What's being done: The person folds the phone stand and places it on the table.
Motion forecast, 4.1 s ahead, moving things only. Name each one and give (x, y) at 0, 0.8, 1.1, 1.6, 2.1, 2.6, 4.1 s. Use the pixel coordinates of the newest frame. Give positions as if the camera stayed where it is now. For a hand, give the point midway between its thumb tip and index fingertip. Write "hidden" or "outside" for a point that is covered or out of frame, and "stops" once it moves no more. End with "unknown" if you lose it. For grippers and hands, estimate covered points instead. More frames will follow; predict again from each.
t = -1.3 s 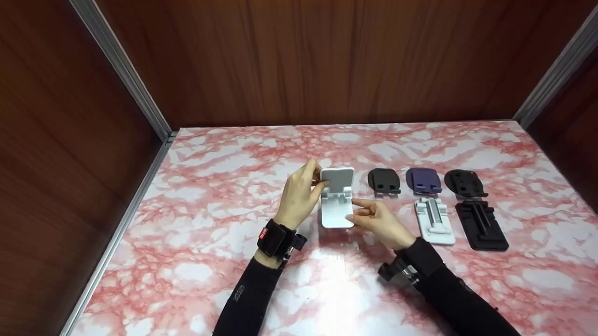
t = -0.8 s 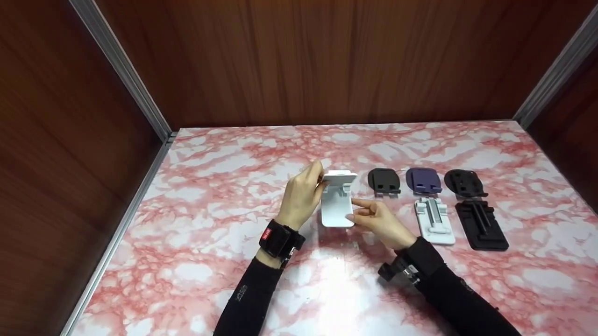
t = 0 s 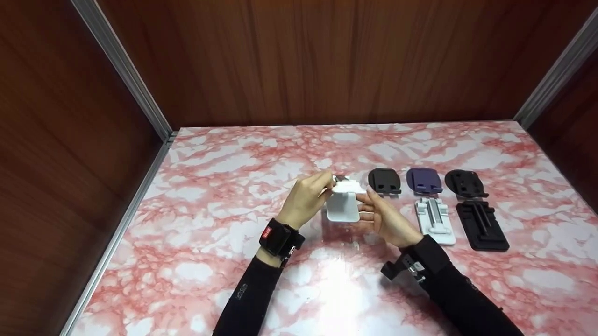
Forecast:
left hand: (335, 186) (342, 190) (341, 176) (337, 177) (340, 183) (343, 188) (343, 194)

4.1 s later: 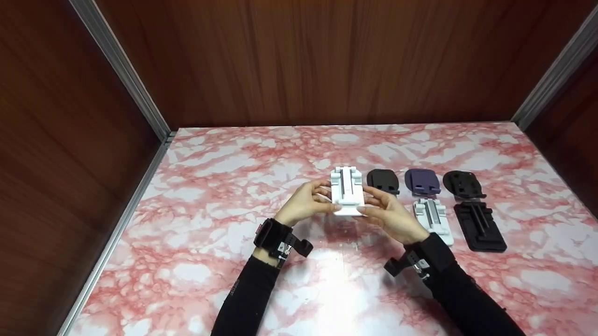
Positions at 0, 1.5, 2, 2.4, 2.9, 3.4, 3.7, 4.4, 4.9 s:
white folding phone stand: (347, 190) (374, 212) (382, 219) (385, 220) stops
right hand: (364, 194) (389, 213) (399, 220) (403, 219) (405, 219) (405, 219) (407, 219) (411, 216) (409, 209)

